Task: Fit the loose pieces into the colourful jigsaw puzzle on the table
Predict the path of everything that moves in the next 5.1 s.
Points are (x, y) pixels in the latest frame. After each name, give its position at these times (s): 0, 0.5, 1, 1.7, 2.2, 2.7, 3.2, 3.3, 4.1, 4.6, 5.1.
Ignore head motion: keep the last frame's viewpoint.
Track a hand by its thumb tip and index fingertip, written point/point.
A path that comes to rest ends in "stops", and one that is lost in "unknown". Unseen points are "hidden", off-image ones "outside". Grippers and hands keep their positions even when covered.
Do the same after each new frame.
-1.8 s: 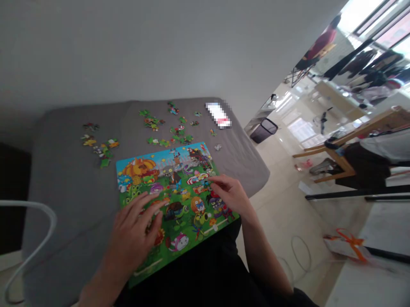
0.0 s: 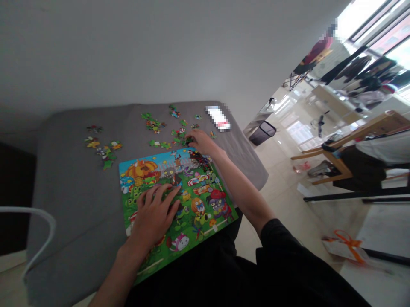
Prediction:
green and yellow puzzle piece: (154, 143) (154, 143) (150, 146) (175, 205) (163, 211) (159, 213) (162, 211) (163, 210) (168, 206) (195, 195) (205, 215)
orange and green puzzle piece: (116, 145) (116, 145) (116, 145) (123, 151) (129, 156) (130, 157) (137, 163) (140, 166) (156, 208) stops
left hand: (175, 200)/(179, 188) (176, 200)/(179, 189) (165, 196)/(171, 189) (125, 145)/(125, 145) (141, 154)/(135, 148) (142, 158)/(137, 149) (148, 160)/(144, 156) (152, 166)/(148, 161) (157, 213)/(159, 197) (157, 209)/(160, 196) (154, 209)/(160, 195)
right hand: (190, 145)/(184, 141) (187, 140)/(180, 136) (154, 148)/(149, 148) (175, 211)/(164, 203) (161, 216)/(153, 214) (158, 219)/(153, 216) (155, 236)/(157, 218) (153, 240)/(157, 219) (173, 209)/(163, 209) (197, 199)/(191, 199) (206, 217)/(200, 217)

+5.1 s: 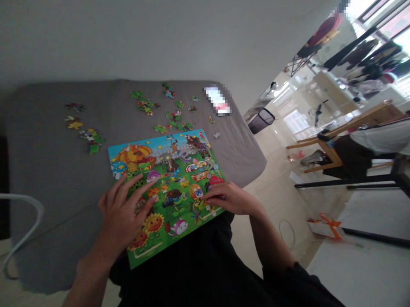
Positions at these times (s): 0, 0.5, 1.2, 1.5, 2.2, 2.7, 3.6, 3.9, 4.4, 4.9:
green and yellow puzzle piece: (202, 200) (161, 190) (163, 188) (168, 193) (179, 188) (210, 170) (213, 203) (213, 200) (213, 201) (208, 197)
orange and green puzzle piece: (153, 193) (137, 199) stops
left hand: (149, 195)/(154, 181) (135, 201)/(141, 191) stops
right hand: (204, 203)/(197, 202) (162, 193)/(154, 197) (164, 192)/(158, 194) (168, 203)/(163, 191) (176, 192)/(178, 192) (211, 172)/(207, 169) (214, 204)/(211, 202) (215, 200)/(211, 200) (214, 201)/(211, 203) (212, 198)/(207, 200)

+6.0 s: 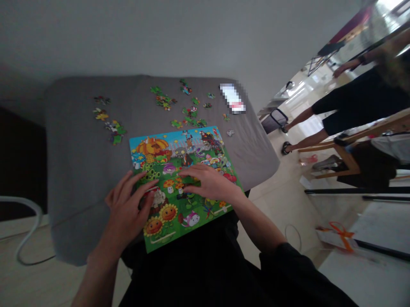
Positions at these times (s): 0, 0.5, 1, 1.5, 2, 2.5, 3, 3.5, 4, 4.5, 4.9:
orange and green puzzle piece: (152, 189) (153, 188) (153, 188) (168, 188) (168, 187) (169, 185) (170, 184) (180, 181) (181, 177) (157, 186) (157, 189)
left hand: (149, 190)/(157, 182) (149, 190)/(157, 182) (149, 191)/(158, 181) (163, 196)/(171, 186) (163, 197)/(172, 188) (164, 196)/(172, 185) (168, 189)/(173, 179) (177, 183)/(181, 181) (175, 179)/(183, 179) (154, 187)/(159, 185) (152, 189)/(158, 188)
right hand: (180, 189)/(175, 177) (182, 193)/(170, 176) (183, 187)/(178, 182) (175, 197)/(174, 175) (178, 184)/(177, 179) (181, 185)/(175, 183) (181, 183)/(182, 183) (187, 187)/(184, 181) (190, 186)/(183, 179) (179, 204)/(180, 191) (176, 195)/(174, 184)

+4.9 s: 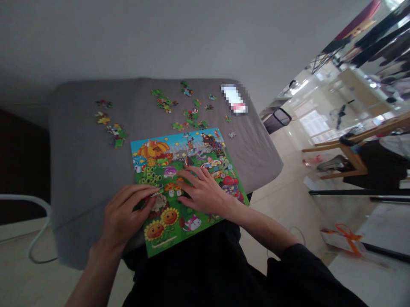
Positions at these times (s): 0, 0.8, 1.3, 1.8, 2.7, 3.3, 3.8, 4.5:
green and yellow puzzle piece: hidden hidden hidden (202, 183) (225, 206) (224, 205) (224, 207) (223, 209)
orange and green puzzle piece: (158, 194) (164, 192) (166, 191) (186, 184) hidden hidden hidden hidden
left hand: (153, 193)/(159, 192) (160, 195)/(168, 192) (160, 195)/(167, 192) (182, 192)/(188, 185) (200, 202)/(206, 187) (162, 189)/(171, 171) (163, 191)/(172, 179) (177, 197)/(182, 182)
right hand: (177, 198)/(175, 187) (182, 195)/(177, 188) (182, 196)/(178, 185) (202, 189)/(197, 182) (224, 209)/(222, 205) (227, 209)/(222, 204) (228, 209)/(225, 208) (187, 192)/(183, 174)

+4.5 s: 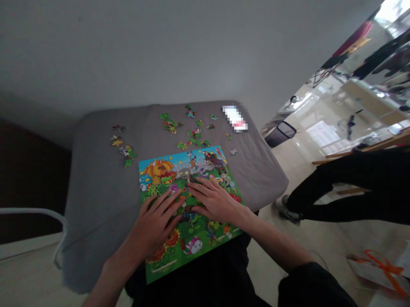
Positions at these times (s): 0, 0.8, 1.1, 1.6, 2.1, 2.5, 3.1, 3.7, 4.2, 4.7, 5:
grey puzzle piece: (234, 152) (232, 150) (232, 151) (215, 164) (213, 161) (212, 161) (210, 167) (207, 165) (209, 168) stops
left hand: (180, 216)/(186, 200) (149, 197)/(157, 189) (148, 197)/(157, 190) (150, 196)/(158, 189) (150, 197)/(158, 191) stops
right hand: (190, 210)/(186, 191) (229, 154)/(230, 148) (228, 153)/(230, 150) (214, 167)/(211, 166) (212, 164)/(208, 159) (213, 163)/(208, 160) (210, 170)/(210, 168) (208, 170)/(203, 162) (209, 171)/(208, 170) (208, 172)/(209, 173) (208, 173)/(209, 174)

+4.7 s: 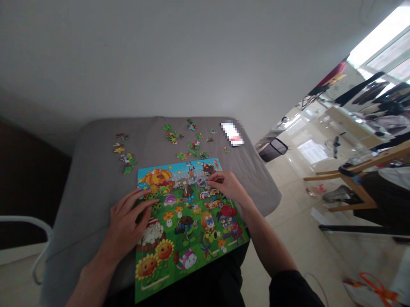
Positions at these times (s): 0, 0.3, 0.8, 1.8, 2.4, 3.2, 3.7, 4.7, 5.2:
right hand: (206, 183)/(207, 184) (206, 185)/(207, 185) (208, 179)/(204, 181) (207, 177)/(202, 176) (204, 174)/(202, 174) (203, 162)/(199, 159) (204, 156)/(200, 154) (209, 159)/(204, 153) (198, 199)/(194, 194)

